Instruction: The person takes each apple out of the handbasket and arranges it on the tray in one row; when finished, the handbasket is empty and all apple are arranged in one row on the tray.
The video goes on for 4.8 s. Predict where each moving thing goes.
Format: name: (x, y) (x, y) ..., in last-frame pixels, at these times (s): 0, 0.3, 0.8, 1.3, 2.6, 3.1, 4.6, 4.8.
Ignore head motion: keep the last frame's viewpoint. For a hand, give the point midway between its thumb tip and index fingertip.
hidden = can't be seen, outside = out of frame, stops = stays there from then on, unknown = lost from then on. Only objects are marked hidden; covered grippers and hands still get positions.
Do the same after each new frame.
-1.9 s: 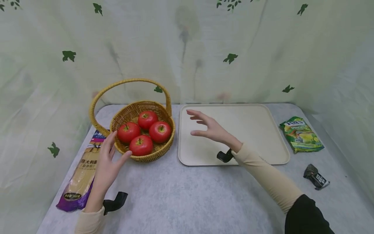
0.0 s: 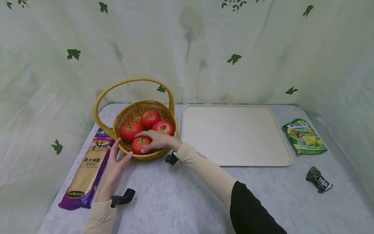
red apple: (142, 146) (142, 145) (150, 131) (173, 118) (194, 129) stops
right hand: (133, 144) (133, 143) (143, 127) (166, 114) (185, 127) (182, 117) (151, 136) (149, 137)

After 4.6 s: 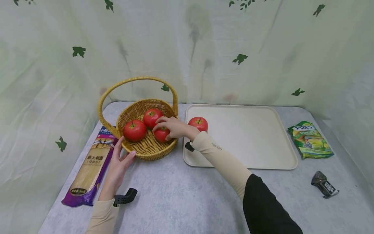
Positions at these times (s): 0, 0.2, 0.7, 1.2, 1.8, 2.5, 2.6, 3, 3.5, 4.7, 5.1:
red apple: (164, 132) (163, 132) (165, 125) (190, 115) (222, 115) (222, 127) (222, 127) stops
right hand: (154, 135) (152, 136) (154, 126) (180, 113) (213, 112) (212, 124) (212, 125) (211, 127) (206, 118) (146, 110) (146, 111)

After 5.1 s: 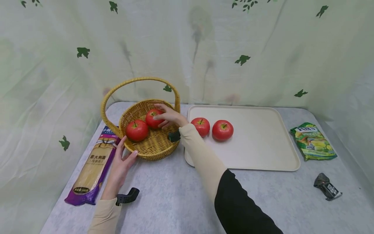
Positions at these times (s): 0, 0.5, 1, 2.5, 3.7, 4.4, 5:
red apple: (155, 119) (156, 119) (157, 120) (207, 111) (248, 132) stops
right hand: (149, 111) (149, 114) (149, 115) (203, 107) (244, 127) (244, 122) (211, 119)

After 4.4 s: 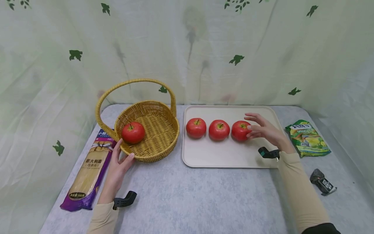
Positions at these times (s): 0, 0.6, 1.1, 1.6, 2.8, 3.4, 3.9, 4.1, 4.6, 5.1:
red apple: (133, 133) (133, 133) (133, 133) (133, 133) (133, 133) (140, 130) (146, 129) (156, 126) (188, 120) (226, 116)
right hand: (240, 121) (207, 119) (171, 122) (140, 122) (129, 127) (134, 124) (142, 122) (152, 119) (183, 113) (223, 110)

